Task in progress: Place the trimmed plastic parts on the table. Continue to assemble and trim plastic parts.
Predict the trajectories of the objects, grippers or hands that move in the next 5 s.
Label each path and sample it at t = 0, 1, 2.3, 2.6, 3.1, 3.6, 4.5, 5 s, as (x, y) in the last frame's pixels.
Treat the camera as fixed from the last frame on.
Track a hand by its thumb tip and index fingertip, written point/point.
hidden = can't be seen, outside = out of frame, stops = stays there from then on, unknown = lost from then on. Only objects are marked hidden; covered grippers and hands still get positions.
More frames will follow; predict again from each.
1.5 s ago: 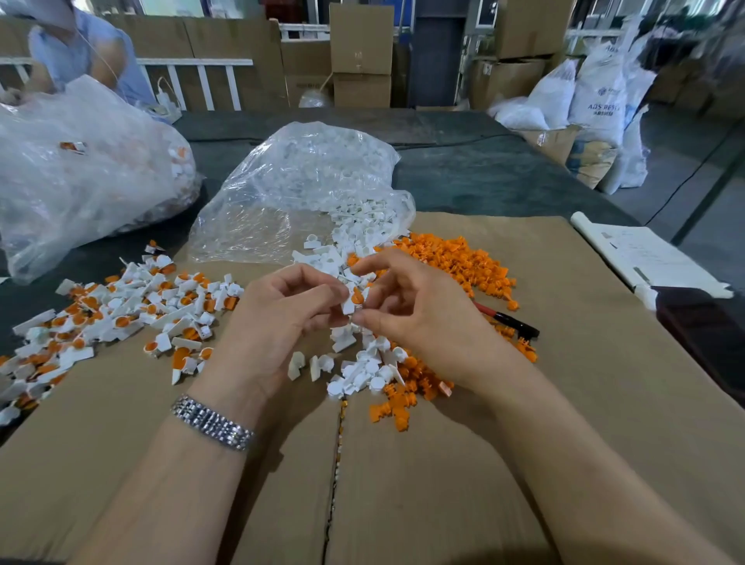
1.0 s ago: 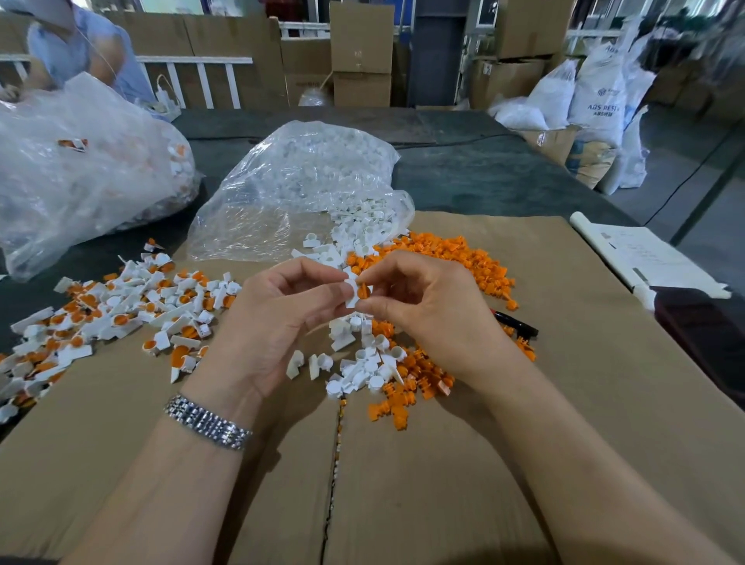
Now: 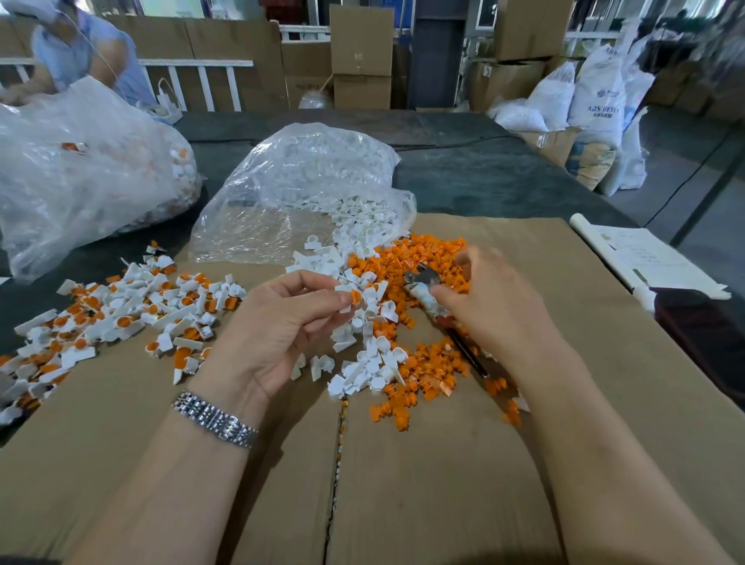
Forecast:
pliers with taped red and black handles: (445, 317) (392, 318) (447, 277) (453, 299) (443, 294) (512, 319) stops
white plastic clip: (346, 294) (330, 278) hidden hidden hidden hidden hidden hidden
orange plastic cap: (355, 298) (335, 272) hidden hidden hidden hidden hidden hidden
white plastic clip: hidden hidden hidden hidden (347, 304) (356, 299) (352, 288) (356, 288)
left hand: (349, 303)/(337, 290) (334, 277)/(316, 271) (271, 282)/(284, 268) (354, 330)/(342, 331) (344, 303)/(346, 298) (354, 304)/(352, 293) (351, 295)/(360, 277) (352, 285)/(365, 283)
right hand: (431, 288)/(453, 265) (372, 314)/(384, 338) (415, 268)/(438, 292) (418, 300)/(456, 290) (408, 297)/(428, 275) (409, 281)/(414, 281) (364, 293)/(363, 273) (367, 294)/(367, 273)

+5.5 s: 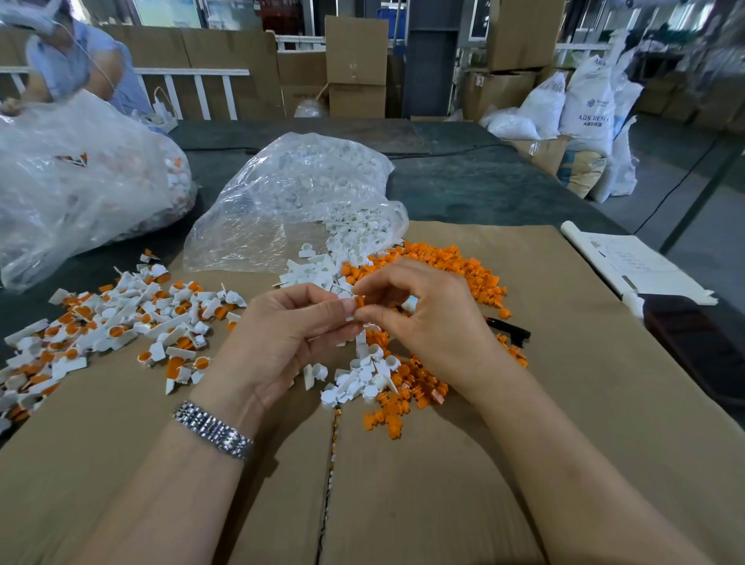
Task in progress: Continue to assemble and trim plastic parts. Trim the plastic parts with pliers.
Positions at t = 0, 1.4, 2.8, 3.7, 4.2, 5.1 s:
pliers with taped red and black handles: (495, 325) (469, 276) (385, 331) (437, 287) (440, 312) (476, 317)
white plastic clip: (352, 305) (341, 289) (337, 294) (319, 293) hidden hidden
orange plastic cap: (360, 302) (346, 283) (341, 286) hidden hidden hidden
left hand: (352, 310)/(345, 313) (341, 285)/(342, 286) (339, 290)/(335, 292) (316, 282)/(318, 293) (334, 321)/(326, 321) (336, 305)/(343, 297)
right hand: (358, 311)/(357, 290) (442, 271)/(443, 284) (365, 328)/(381, 361) (407, 274)/(425, 302) (404, 325)/(434, 304) (405, 335)/(401, 327)

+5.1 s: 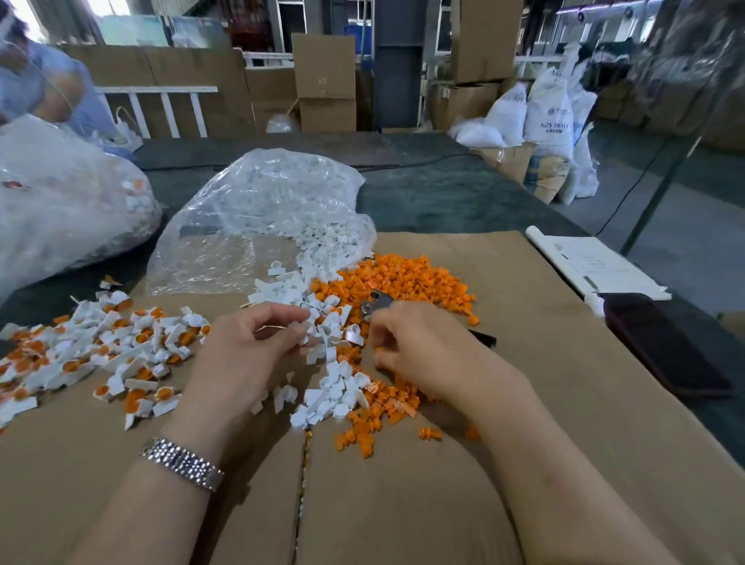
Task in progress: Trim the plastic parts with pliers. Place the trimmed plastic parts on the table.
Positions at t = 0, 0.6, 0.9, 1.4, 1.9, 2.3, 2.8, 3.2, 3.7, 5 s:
pliers with taped red and black handles: (431, 324) (431, 324) (431, 324) (431, 324) (431, 324) (431, 324) (431, 324) (431, 324) (411, 333) (348, 352)
white plastic clip: (305, 326) (322, 330) (324, 330) (320, 331) (316, 317) (324, 310) (308, 308) (307, 308) (305, 307) (294, 295)
orange plastic cap: hidden (341, 309) (329, 320) (324, 319) (326, 316) (333, 311) (319, 315) (320, 312) (316, 311) (300, 295)
left hand: (303, 324)/(310, 316) (315, 333)/(317, 321) (320, 333)/(322, 321) (313, 326)/(310, 312) (315, 319)/(311, 301) (322, 322)/(322, 323) (311, 315)/(314, 322) (311, 319)/(314, 324) (311, 317)/(311, 320) (296, 297)/(293, 307)
right hand: (375, 350)/(371, 342) (349, 303)/(347, 304) (334, 316)/(336, 320) (330, 315)/(334, 321) (327, 321)/(343, 330) (332, 319)/(346, 325) (316, 330)/(312, 298) (324, 324)/(315, 301) (390, 347)/(422, 334) (328, 337)/(338, 365)

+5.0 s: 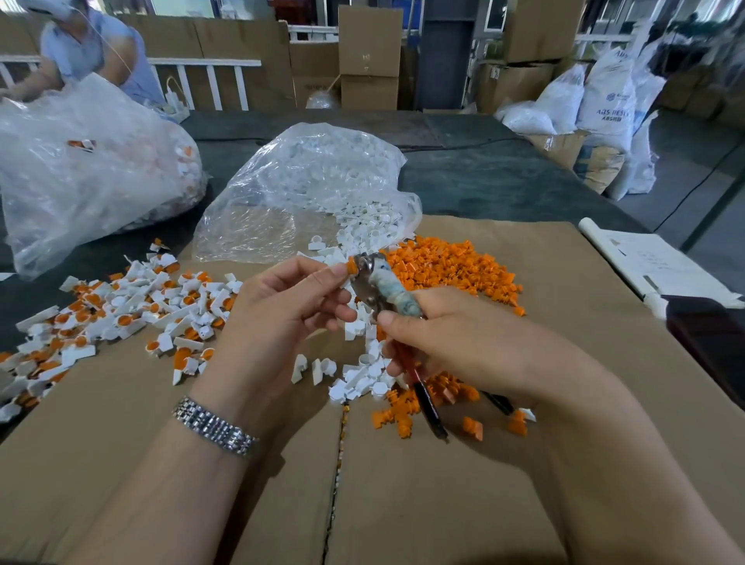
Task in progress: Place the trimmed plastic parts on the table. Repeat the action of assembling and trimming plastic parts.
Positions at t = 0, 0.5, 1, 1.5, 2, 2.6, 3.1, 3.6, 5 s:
pliers with taped red and black handles: (407, 326) (401, 329) (398, 334) (400, 334) (463, 301) (481, 344) stops
white plastic clip: (346, 267) (343, 272) (343, 279) (342, 281) (296, 295) hidden hidden hidden hidden
orange plastic cap: (352, 267) (349, 271) (351, 278) (350, 275) (302, 287) hidden hidden hidden hidden
white plastic clip: (299, 367) (299, 367) (299, 367) (299, 367) (299, 367) (299, 367) (329, 333) (362, 294) (348, 302)
orange plastic cap: hidden hidden hidden hidden hidden hidden hidden (385, 274) (360, 296)
left hand: (347, 269)/(343, 278) (346, 273)/(342, 280) (348, 282)/(340, 291) (339, 266)/(346, 285) (292, 270)/(291, 286) (300, 287)/(310, 283) (314, 362)/(310, 355) (356, 295)/(369, 292) (343, 302)/(347, 291)
right hand: (376, 312)/(384, 342) (374, 315)/(384, 350) (372, 316)/(400, 365) (365, 305)/(395, 366) (430, 302)/(459, 295) (442, 339)/(446, 332) (422, 295)/(421, 293) (393, 274)/(387, 266) (363, 306)/(354, 284)

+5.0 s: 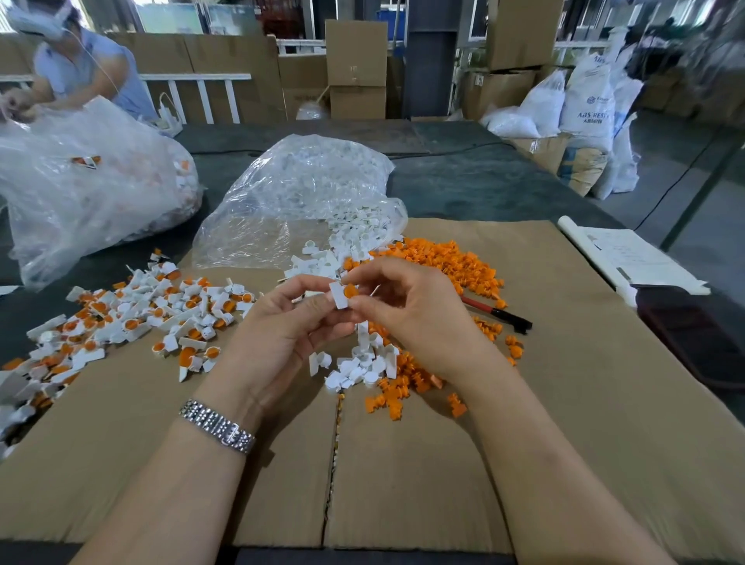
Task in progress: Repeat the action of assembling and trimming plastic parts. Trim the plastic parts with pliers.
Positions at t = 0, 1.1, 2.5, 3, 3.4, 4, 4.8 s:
pliers with taped red and black handles: (471, 303) (471, 303) (351, 340) (356, 334) (451, 295) (471, 303) (471, 303)
white plastic clip: (339, 295) (340, 298) (319, 289) (319, 288) hidden hidden hidden
orange plastic cap: (350, 291) (346, 294) (326, 283) (323, 279) hidden hidden hidden
white plastic clip: (319, 362) (319, 362) (319, 362) (319, 362) (319, 362) (318, 330) (347, 301)
left hand: (335, 297)/(338, 287) (341, 297)/(337, 301) (324, 285)/(315, 297) (315, 282)/(318, 293) (303, 303)/(291, 292) (321, 332)/(332, 319) (338, 304)/(347, 298)
right hand: (354, 300)/(344, 280) (374, 271)/(389, 251) (340, 315)/(356, 342) (332, 305)/(371, 353) (425, 303)/(454, 297) (405, 341)/(429, 335) (381, 288)/(382, 286)

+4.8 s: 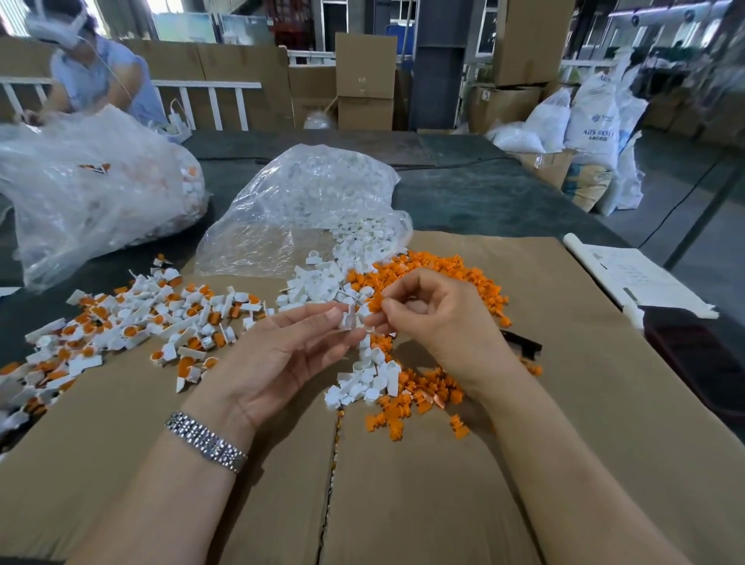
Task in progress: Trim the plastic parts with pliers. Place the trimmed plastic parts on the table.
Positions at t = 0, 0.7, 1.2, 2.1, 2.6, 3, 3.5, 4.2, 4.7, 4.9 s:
pliers with taped red and black handles: (510, 338) (510, 338) (510, 338) (510, 338) (510, 338) (510, 338) (452, 326) (387, 346) (383, 360) (386, 360)
white plastic clip: (350, 317) (355, 316) (358, 318) (365, 314) (356, 313) (342, 308) (343, 313) (322, 298) (325, 313) (330, 313)
orange plastic cap: (376, 304) (367, 317) (368, 324) (374, 306) (367, 306) (352, 308) (352, 310) (331, 296) (335, 308) (338, 309)
left hand: (341, 320)/(350, 313) (366, 336)/(354, 329) (364, 333)/(374, 304) (364, 326)/(371, 296) (359, 317)/(355, 307) (350, 317)/(346, 308) (344, 315)/(341, 307) (327, 298)/(323, 294) (330, 315)/(326, 310) (331, 312)/(329, 308)
right hand: (385, 304)/(385, 302) (375, 321)/(377, 320) (374, 323)/(378, 327) (376, 310)/(382, 310) (366, 309)/(376, 314) (349, 315)/(356, 316) (436, 331)/(466, 333) (362, 335)/(374, 358) (345, 342)/(374, 376) (347, 345)/(372, 381)

